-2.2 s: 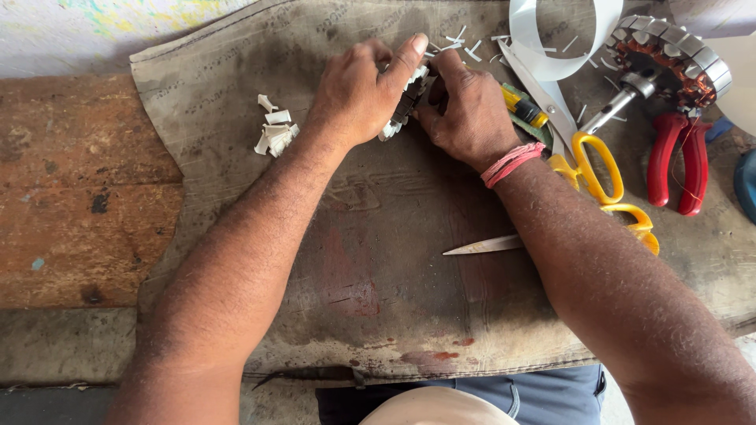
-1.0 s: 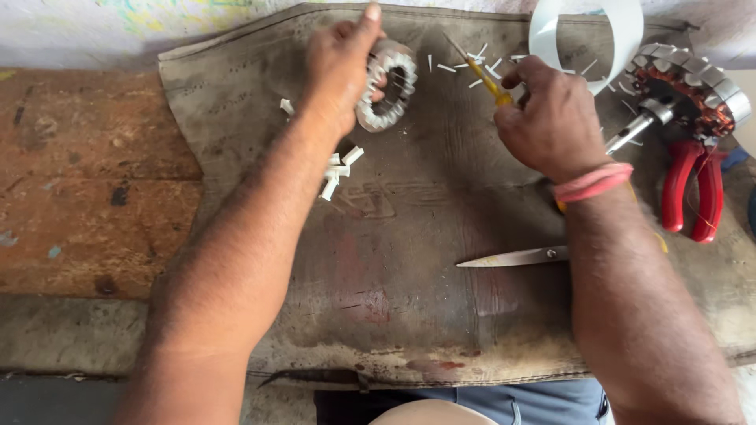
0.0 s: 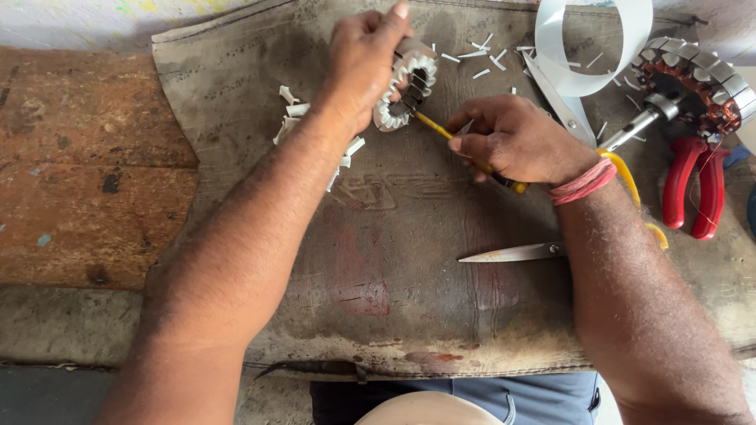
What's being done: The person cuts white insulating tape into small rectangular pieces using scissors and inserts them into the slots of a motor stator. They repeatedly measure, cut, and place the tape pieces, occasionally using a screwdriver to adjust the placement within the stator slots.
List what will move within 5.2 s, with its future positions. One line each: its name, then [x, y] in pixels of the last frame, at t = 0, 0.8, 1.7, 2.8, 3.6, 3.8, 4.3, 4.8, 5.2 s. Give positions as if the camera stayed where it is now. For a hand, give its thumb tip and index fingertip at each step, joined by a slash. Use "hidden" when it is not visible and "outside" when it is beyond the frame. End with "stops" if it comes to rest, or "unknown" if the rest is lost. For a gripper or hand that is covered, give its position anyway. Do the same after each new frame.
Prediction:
metal stator ring with white slot liners: [404, 85] [411, 89] [409, 96] [412, 80] [410, 73] stops
yellow and black screwdriver: [465, 145] [463, 148] [459, 151] [529, 146] [494, 147] [483, 144] [467, 137] [458, 133] [452, 130]
left hand: [402, 7]/[405, 44] [411, 14]/[416, 51] [431, 74]/[451, 48] [432, 39]/[397, 72] [412, 13]/[413, 38] [419, 17]/[408, 61] [426, 19]/[430, 46] [428, 19]/[430, 54] [430, 17]/[415, 61]
right hand: [454, 143]/[449, 138] [445, 151]/[437, 120] [446, 156]/[432, 123] [527, 153]/[516, 132] [488, 149]/[474, 126] [478, 149]/[466, 127] [454, 142]/[450, 114] [451, 134]/[442, 118] [445, 137]/[438, 120]

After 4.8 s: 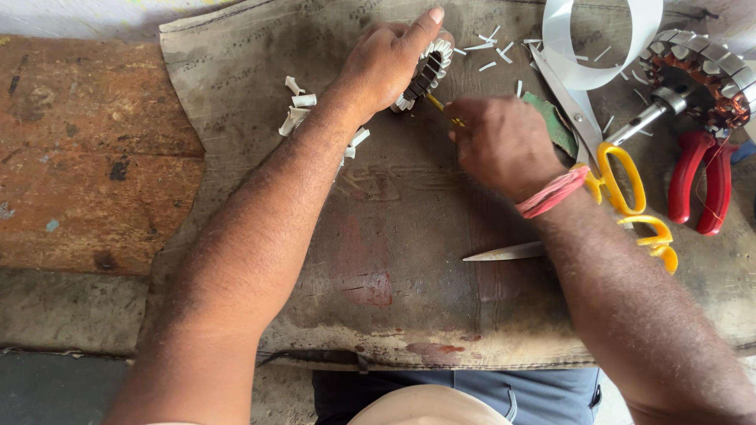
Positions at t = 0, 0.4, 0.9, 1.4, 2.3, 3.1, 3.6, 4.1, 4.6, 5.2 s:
metal stator ring with white slot liners: [419, 71] [421, 71] [428, 74] [431, 70] [419, 72] [435, 69] [440, 69] [440, 67] [437, 71] [444, 69]
yellow and black screwdriver: [463, 128] [458, 125] [458, 127] [459, 126] [532, 88] [540, 75] [545, 75] [556, 80] [560, 103] [560, 103]
left hand: [435, 14]/[436, 50] [437, 12]/[421, 57] [440, 15]/[423, 60] [438, 13]/[417, 66] [413, 30]/[421, 29] [430, 32]/[425, 18] [430, 29]/[423, 47] [427, 25]/[423, 41] [429, 19]/[424, 31] [511, 90]/[513, 75]
right hand: [456, 129]/[447, 112] [450, 131]/[443, 115] [453, 136]/[442, 110] [445, 132]/[437, 106] [517, 103]/[530, 82] [537, 60]/[549, 47] [519, 66]/[533, 58] [525, 58]/[538, 52] [602, 45]/[636, 22] [568, 79]/[600, 53]

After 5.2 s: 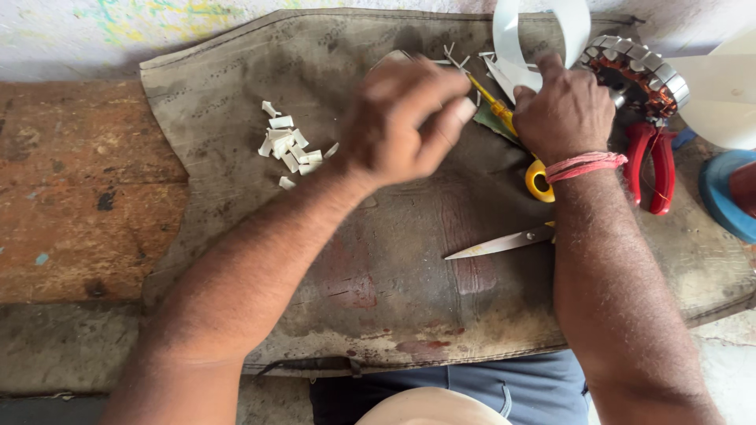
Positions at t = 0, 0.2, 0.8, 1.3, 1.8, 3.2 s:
curled white insulating tape strip: [526, 65] [530, 64] [535, 76] [562, 79] [554, 66] [498, 38]
yellow-handled scissors: [540, 130] [540, 130] [540, 130] [540, 130] [540, 130] [471, 167]
left hand: [463, 104]/[464, 91] [494, 152]/[487, 144] [480, 126]/[487, 92] [481, 112]/[488, 99] [456, 70]/[461, 41] [437, 43]/[436, 14]
right hand: [520, 93]/[545, 69] [542, 84]/[556, 73] [572, 65]/[545, 74] [590, 44]/[588, 47] [546, 175]/[568, 139] [498, 239]/[487, 158]

